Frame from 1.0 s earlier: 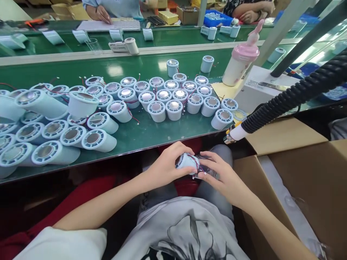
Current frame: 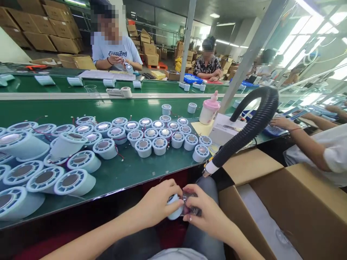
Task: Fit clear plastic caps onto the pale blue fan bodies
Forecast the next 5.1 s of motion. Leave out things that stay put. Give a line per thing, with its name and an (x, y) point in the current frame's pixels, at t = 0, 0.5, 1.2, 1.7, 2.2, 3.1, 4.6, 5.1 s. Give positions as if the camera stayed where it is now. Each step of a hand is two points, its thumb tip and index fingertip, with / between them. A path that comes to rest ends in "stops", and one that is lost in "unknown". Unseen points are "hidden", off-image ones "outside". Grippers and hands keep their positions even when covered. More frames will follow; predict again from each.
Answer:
pale blue fan body: (175, 207) (182, 208) (180, 213) (180, 216) (180, 218) (182, 213) hidden (151, 115)
clear plastic cap: (192, 205) (190, 211) (190, 214) (190, 217) (191, 220) (190, 214) hidden (151, 117)
left hand: (182, 203)/(181, 202) (186, 230)/(190, 194) (182, 243)/(188, 194) (179, 248)/(188, 197) (177, 251)/(188, 200) (183, 235)/(187, 197) unknown
right hand: (187, 216)/(186, 215) (194, 198)/(199, 212) (193, 231)/(192, 206) (193, 221)/(191, 204) (194, 203)/(191, 209) (196, 233)/(190, 200) (261, 233)/(261, 229) unknown

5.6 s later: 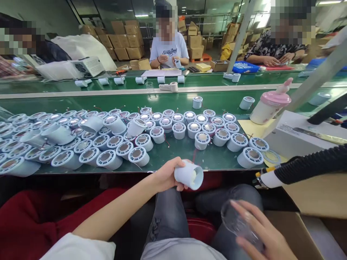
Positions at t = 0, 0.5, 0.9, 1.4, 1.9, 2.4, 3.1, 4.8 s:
pale blue fan body: (189, 176) (209, 196) (218, 204) (217, 203) (219, 208) (220, 211) (220, 209) (198, 102)
clear plastic cap: hidden (227, 204) (227, 209) (228, 209) (230, 213) (231, 217) (230, 214) (198, 105)
left hand: (188, 163)/(194, 170) (217, 206)/(216, 193) (218, 228)/(224, 193) (217, 227)/(223, 187) (213, 236)/(227, 194) (211, 239)/(228, 198) (218, 233)/(225, 195) (182, 99)/(178, 96)

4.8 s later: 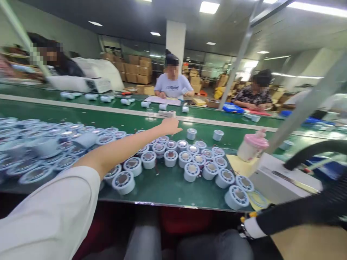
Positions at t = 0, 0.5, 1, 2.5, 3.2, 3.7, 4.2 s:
pale blue fan body: hidden (124, 151) (182, 227) outside outside outside outside
left hand: (180, 130)/(176, 126) (140, 159)/(136, 147) (188, 196)/(191, 222) outside/(220, 235) outside/(221, 245) outside/(222, 250) outside/(216, 243)

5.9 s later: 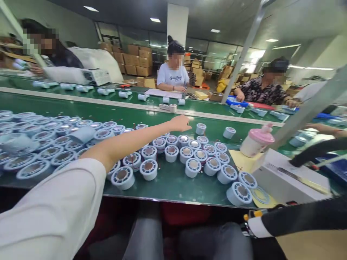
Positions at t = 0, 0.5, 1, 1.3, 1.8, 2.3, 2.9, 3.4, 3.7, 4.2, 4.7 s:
pale blue fan body: (149, 169) (154, 171) (181, 213) (191, 248) (206, 251) (208, 249) (210, 258) (208, 259) outside outside outside
clear plastic cap: hidden hidden hidden (218, 241) outside (220, 259) outside outside outside outside outside
left hand: (193, 127)/(188, 126) (159, 183)/(154, 173) (186, 200)/(185, 204) (201, 246)/(206, 249) outside/(216, 234) outside/(215, 224) outside/(219, 235) outside/(218, 237) outside/(220, 244) outside/(219, 243) outside/(223, 236)

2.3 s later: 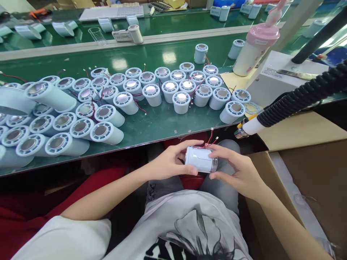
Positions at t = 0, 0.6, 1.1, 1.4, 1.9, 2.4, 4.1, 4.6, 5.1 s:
pale blue fan body: (199, 160) (200, 164) (199, 165) (200, 167) (202, 166) (206, 167) (153, 34) stops
clear plastic cap: (209, 162) (211, 166) (209, 167) (211, 169) (212, 168) (215, 168) (156, 43) stops
pale blue fan body: (126, 103) (126, 103) (126, 103) (126, 103) (126, 103) (126, 103) (126, 103) (122, 110) (135, 129)
left hand: (200, 174)/(203, 143) (195, 186)/(207, 148) (193, 187)/(207, 150) (193, 190)/(209, 153) (198, 186)/(208, 153) (198, 190)/(211, 147) (149, 58)/(143, 55) (118, 118)/(125, 105) (131, 117)/(142, 126)
right hand: (209, 174)/(208, 158) (213, 172)/(210, 155) (215, 157)/(209, 156) (215, 151)/(207, 163) (217, 151)/(199, 169) (217, 180)/(209, 154) unknown

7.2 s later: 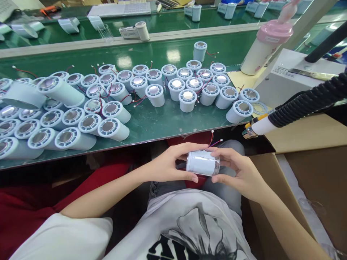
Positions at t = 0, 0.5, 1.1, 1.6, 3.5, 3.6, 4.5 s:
pale blue fan body: (201, 163) (203, 165) (203, 166) (204, 166) (328, 241) (293, 209) (219, 171)
left hand: (200, 184)/(209, 146) (197, 187)/(211, 150) (196, 187)/(212, 150) (198, 189)/(210, 148) outside (316, 227)/(307, 202) (231, 162)/(233, 171)
right hand: (211, 178)/(210, 158) (215, 172)/(212, 156) (218, 159)/(211, 158) (217, 156)/(210, 163) outside outside outside/(336, 223)

